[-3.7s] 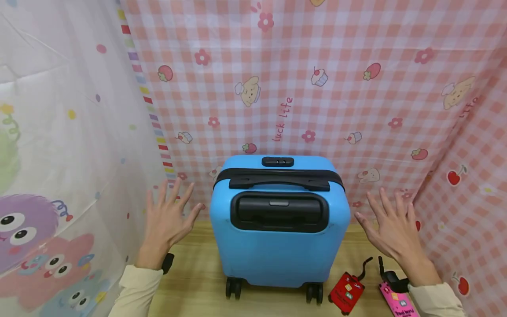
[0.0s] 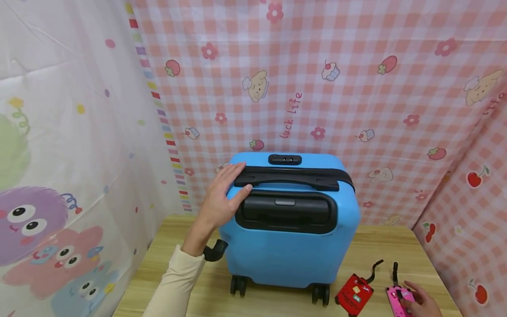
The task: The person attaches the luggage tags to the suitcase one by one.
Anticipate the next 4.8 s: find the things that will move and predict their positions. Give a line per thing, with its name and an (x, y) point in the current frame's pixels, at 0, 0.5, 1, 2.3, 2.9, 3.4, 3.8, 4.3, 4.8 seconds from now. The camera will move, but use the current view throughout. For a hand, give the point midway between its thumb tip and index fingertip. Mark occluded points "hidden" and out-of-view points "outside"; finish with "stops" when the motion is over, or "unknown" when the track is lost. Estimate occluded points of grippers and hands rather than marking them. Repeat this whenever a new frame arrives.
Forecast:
pink luggage tag: (402, 304) (401, 298) (399, 291) (392, 238) (366, 232) (335, 240) (322, 242) (311, 230) (301, 223)

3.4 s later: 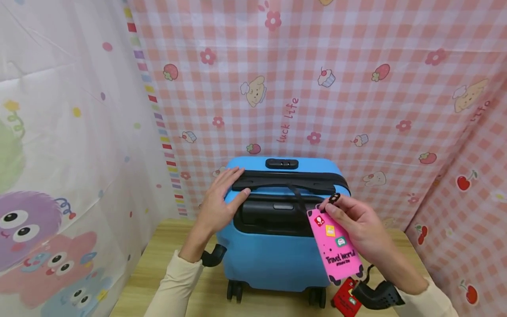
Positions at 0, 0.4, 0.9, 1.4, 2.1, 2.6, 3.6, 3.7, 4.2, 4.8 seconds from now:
pink luggage tag: (334, 243) (321, 245) (310, 232) (299, 226) (285, 222) (279, 224) (268, 223) (270, 221) (263, 219) (261, 218)
right hand: (318, 205) (304, 209) (293, 201) (283, 195) (273, 192) (268, 194) (268, 194) (269, 195) (268, 192) (262, 193)

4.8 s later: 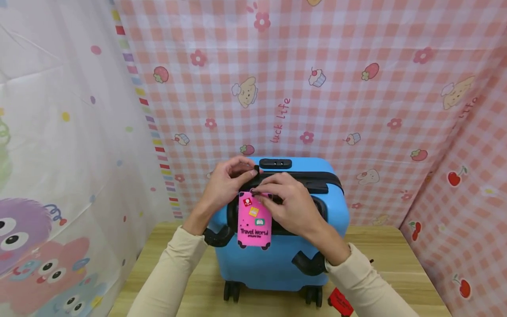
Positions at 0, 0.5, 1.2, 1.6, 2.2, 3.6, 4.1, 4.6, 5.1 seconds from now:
right hand: (254, 193) (252, 194) (255, 187) (259, 183) (263, 180) (259, 178) stops

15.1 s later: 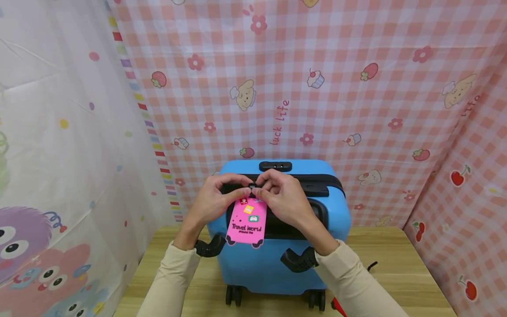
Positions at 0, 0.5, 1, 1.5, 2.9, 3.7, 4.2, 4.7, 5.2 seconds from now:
right hand: (254, 187) (254, 187) (254, 186) (254, 187) (253, 184) (289, 189) (347, 200) (360, 232) (358, 260)

